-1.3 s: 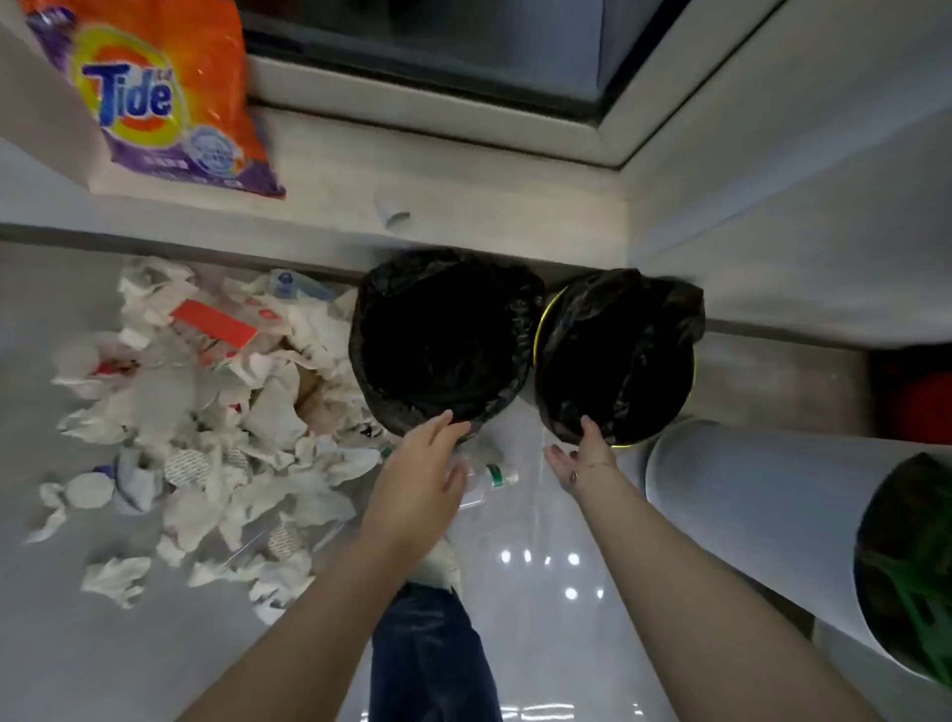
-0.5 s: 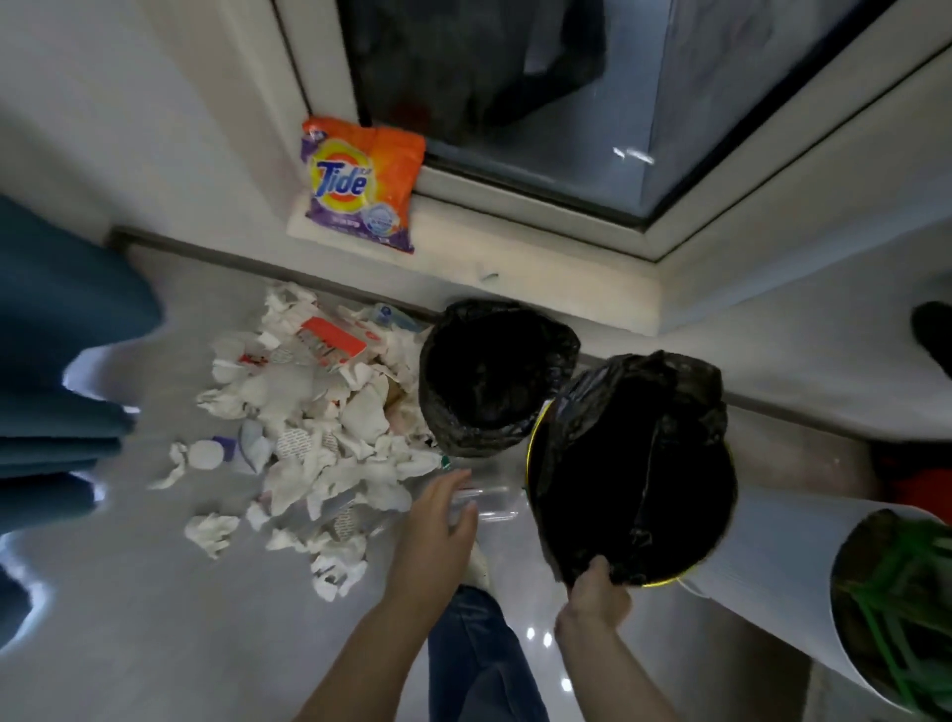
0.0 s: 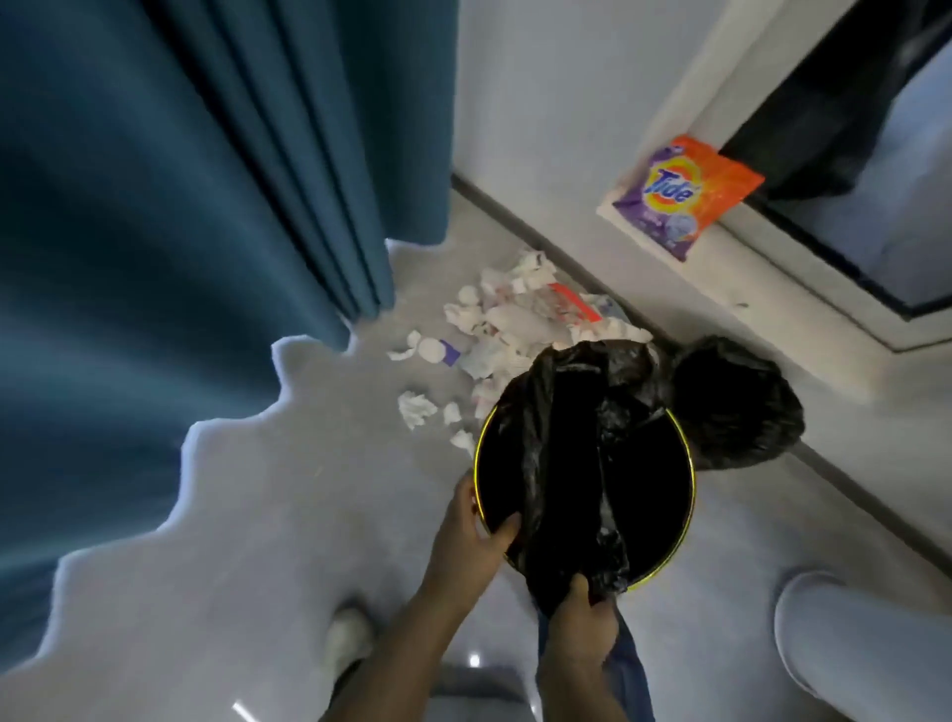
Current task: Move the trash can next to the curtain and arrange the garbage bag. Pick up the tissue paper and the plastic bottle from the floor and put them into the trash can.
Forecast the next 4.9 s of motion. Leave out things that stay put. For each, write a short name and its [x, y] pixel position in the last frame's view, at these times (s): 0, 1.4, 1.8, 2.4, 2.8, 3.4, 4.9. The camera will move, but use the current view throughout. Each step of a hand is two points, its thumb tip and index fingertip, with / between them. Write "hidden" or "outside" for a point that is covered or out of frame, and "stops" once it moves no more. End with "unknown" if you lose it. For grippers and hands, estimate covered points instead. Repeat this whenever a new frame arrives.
yellow-rimmed trash can with black bag: [585, 473] [309, 562] [304, 574] [304, 571] [317, 570] [317, 559] [365, 500]
left hand: [524, 513]/[493, 462] [301, 634]/[293, 591] [279, 690]/[250, 630] [303, 680]/[299, 676] [226, 620]/[233, 614] [230, 547]/[235, 555] [442, 537]/[425, 501]
right hand: [580, 580]/[576, 587] [343, 598]/[340, 554] [390, 575]/[380, 544] [368, 585]/[368, 587] [407, 550]/[394, 549] [354, 477]/[352, 484] [539, 535]/[528, 529]

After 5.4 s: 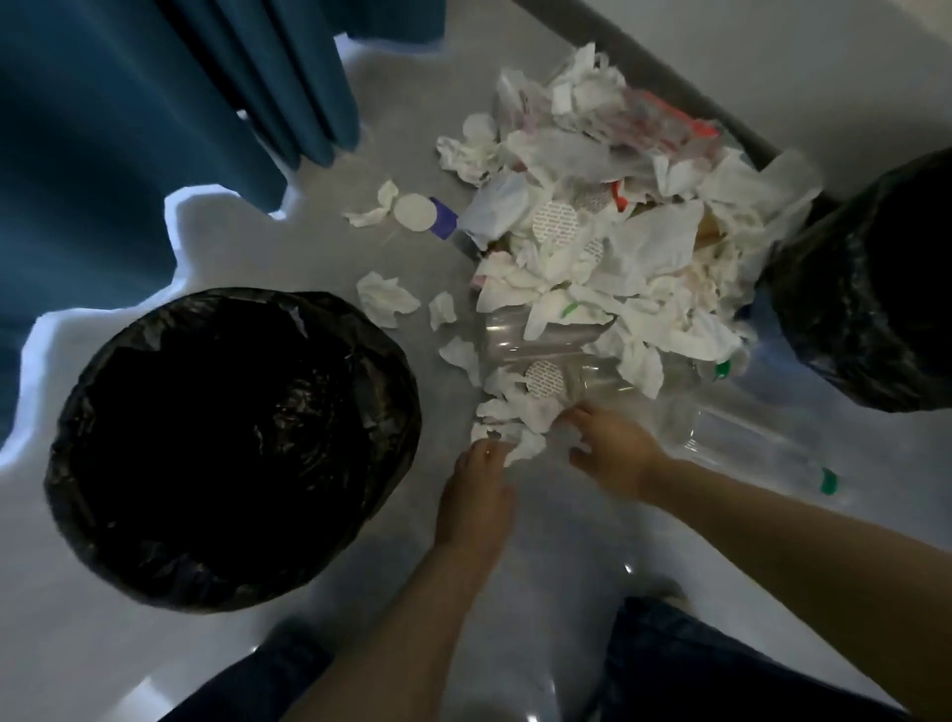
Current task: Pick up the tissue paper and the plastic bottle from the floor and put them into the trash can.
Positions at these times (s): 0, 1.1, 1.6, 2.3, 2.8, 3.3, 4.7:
crumpled white tissue: [503, 438] [476, 429] [527, 462] [515, 421] [504, 384] [210, 388] [289, 441]
crumpled white tissue: [521, 402] [509, 404] [573, 430] [541, 481] [559, 399] [294, 363] [327, 452]
round printed seal liner: [544, 380] [544, 380] [547, 404] [524, 459] [535, 492] [535, 492] [550, 442]
clear plastic bottle with white and green label: [647, 375] [647, 375] [647, 375] [647, 375] hidden hidden [610, 385]
left hand: [506, 478]/[513, 440] [460, 443]/[477, 435] [542, 444]/[538, 421] [517, 459]/[512, 464] [513, 398]/[506, 402] [191, 389]/[202, 431] [553, 444]/[534, 409]
right hand: [569, 449]/[555, 419] [534, 445]/[516, 413] [600, 451]/[592, 451] [537, 504]/[537, 459] [553, 427]/[550, 410] [273, 412]/[284, 379] [606, 396]/[599, 358]

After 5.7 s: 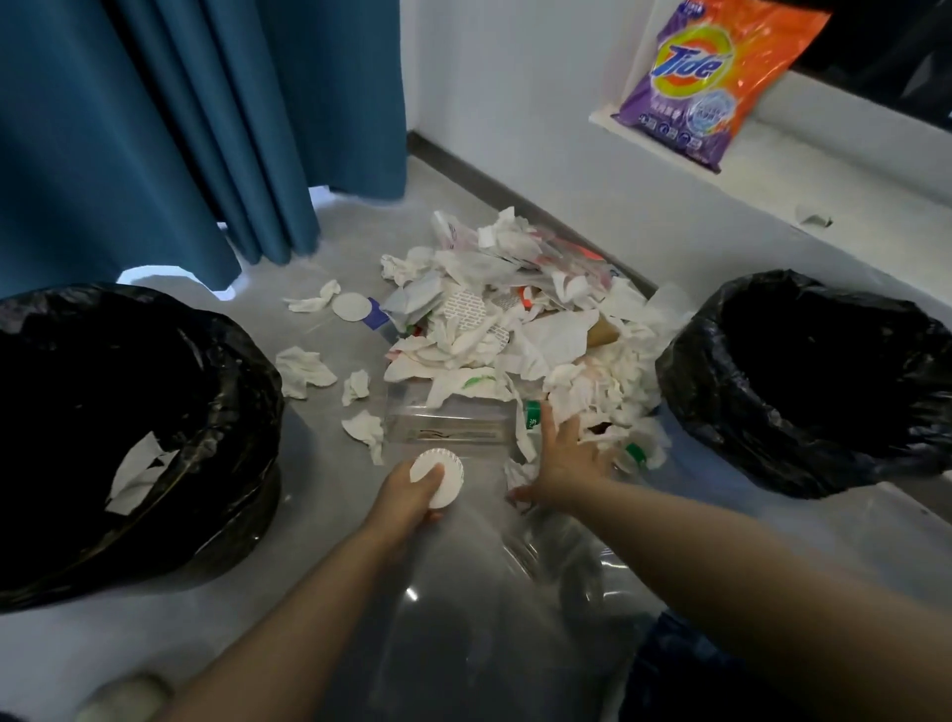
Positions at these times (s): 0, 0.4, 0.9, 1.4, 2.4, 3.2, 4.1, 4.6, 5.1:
round printed seal liner: [437, 476] [412, 478] [156, 316] [91, 457] hidden hidden hidden hidden hidden
long torn white tissue: [522, 454] [499, 450] [406, 374] [447, 389] [519, 417] stops
stack of round printed seal liners: [463, 310] [463, 310] [463, 310] [463, 310] [463, 310] [423, 283] [444, 333] [412, 331] [403, 333]
left hand: [439, 467]/[438, 461] [413, 470]/[413, 468] [147, 324]/[145, 320] [338, 368]/[353, 341] [419, 296]/[433, 281] [425, 285]/[421, 290] [426, 323]/[447, 326] [408, 320]/[419, 322] [400, 320]/[412, 322]
right hand: [509, 496]/[546, 404] [487, 472]/[485, 469] [420, 381]/[399, 377] [441, 336]/[413, 314] [489, 265]/[490, 276] [509, 320]/[516, 327] [480, 316]/[487, 337] [502, 292]/[509, 300] [496, 306]/[505, 313]

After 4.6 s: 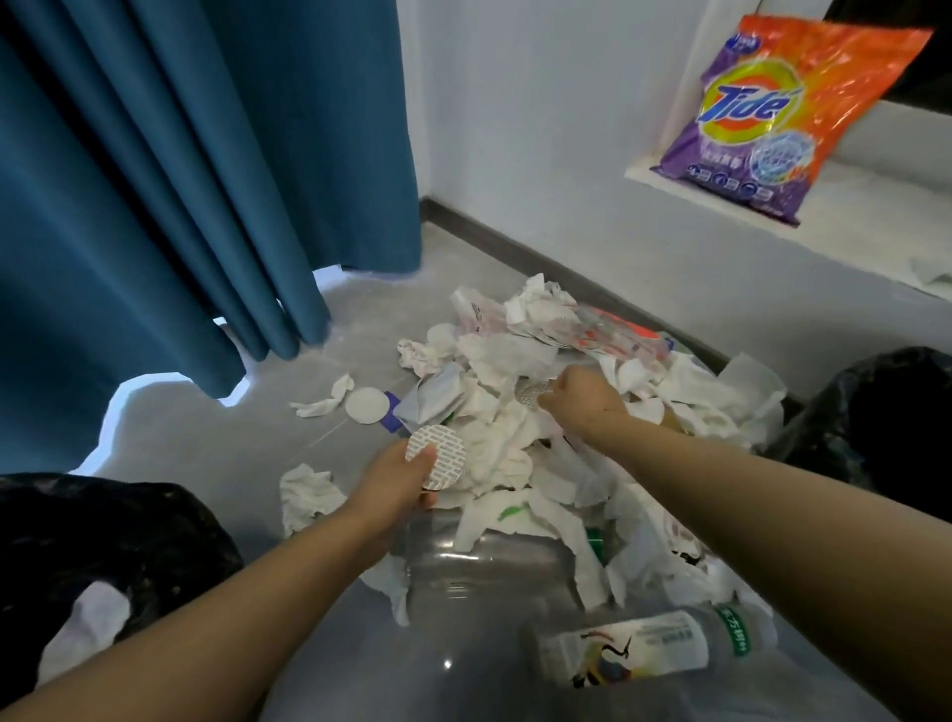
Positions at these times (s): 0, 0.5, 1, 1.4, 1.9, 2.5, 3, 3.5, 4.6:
stack of round printed seal liners: [436, 456] [426, 455] [466, 453] [467, 452] [460, 455] [488, 446] [452, 448] [447, 451] [448, 456]
left hand: [431, 446]/[444, 443] [421, 443]/[435, 440] [461, 449]/[477, 448] [466, 443]/[478, 444] [461, 442]/[474, 445] [484, 428]/[500, 439] [455, 431]/[470, 434] [449, 432]/[463, 438] [450, 438]/[466, 444]
right hand: [543, 392]/[552, 402] [535, 401]/[546, 406] [531, 422]/[517, 413] [580, 399]/[569, 380] [624, 377]/[624, 384] [513, 432]/[524, 417] [555, 390]/[544, 381] [534, 364]/[528, 340] [546, 395]/[554, 392]

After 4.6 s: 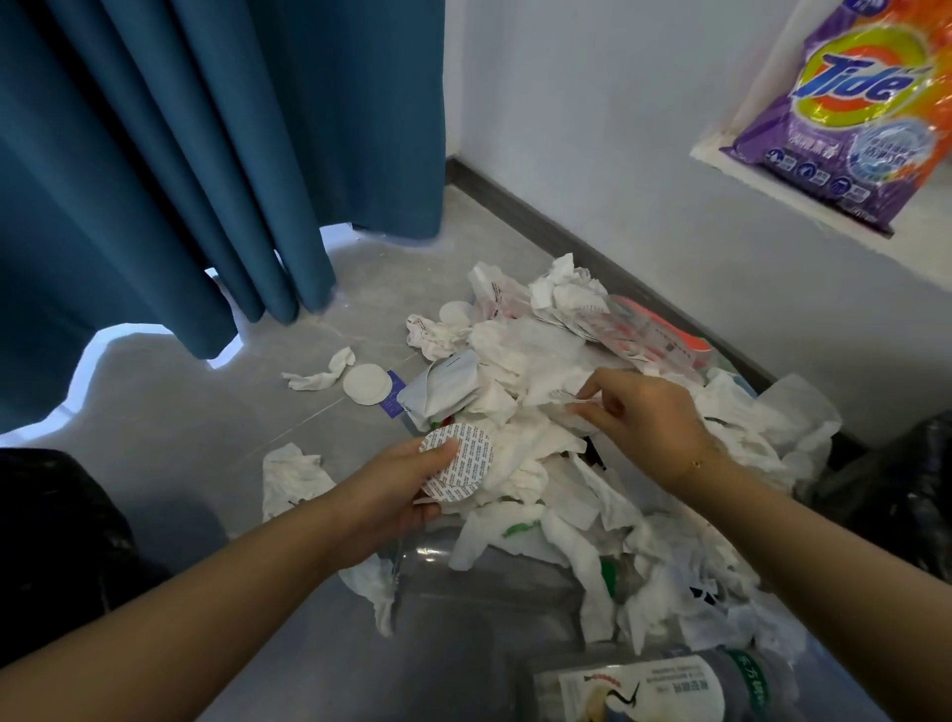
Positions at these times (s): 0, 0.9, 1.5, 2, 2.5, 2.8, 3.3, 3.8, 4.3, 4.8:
stack of round printed seal liners: [455, 462] [484, 470] [438, 468] [470, 463] [486, 458] [470, 455] [480, 473] [474, 489] [485, 456] [387, 503]
round white seal liner: [366, 383] [366, 383] [366, 383] [366, 383] [366, 383] [377, 387] [354, 415] [399, 428] [468, 448] hidden
left hand: [460, 441]/[477, 449] [474, 443]/[497, 443] [422, 444]/[427, 436] [440, 438]/[454, 420] [440, 399]/[455, 413] [379, 399]/[374, 368] [376, 448]/[378, 420] [359, 431]/[349, 434] [445, 428]/[455, 421] [360, 482]/[365, 470]
right hand: [574, 403]/[583, 400] [520, 471]/[527, 465] [528, 370]/[542, 387] [501, 444]/[511, 463] [500, 445]/[492, 443] [481, 439]/[474, 437] [492, 451]/[485, 447] [486, 472]/[479, 467] [521, 451]/[513, 444] [438, 477]/[407, 474]

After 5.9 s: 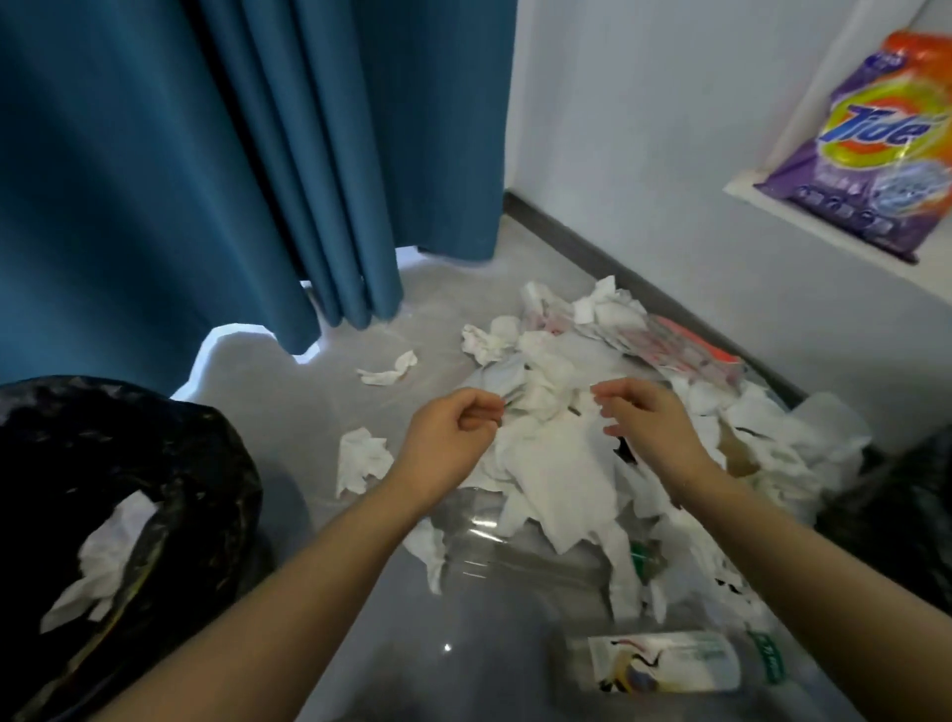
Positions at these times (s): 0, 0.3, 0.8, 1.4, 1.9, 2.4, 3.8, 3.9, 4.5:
stack of round printed seal liners: hidden hidden hidden hidden hidden [533, 497] [510, 544] [512, 538] [421, 505]
left hand: [489, 424]/[506, 404] [529, 398]/[547, 386] [536, 368]/[559, 354] [524, 368]/[543, 362] [509, 417]/[529, 405] [506, 445]/[543, 462] [502, 524]/[504, 488] [509, 529]/[509, 493] [426, 504]/[422, 452]
right hand: [608, 401]/[590, 391] [621, 350]/[600, 333] [617, 325]/[605, 318] [603, 339]/[595, 331] [619, 385]/[587, 367] [571, 495]/[555, 487] [529, 574]/[531, 511] [531, 566]/[532, 508] [501, 539]/[478, 505]

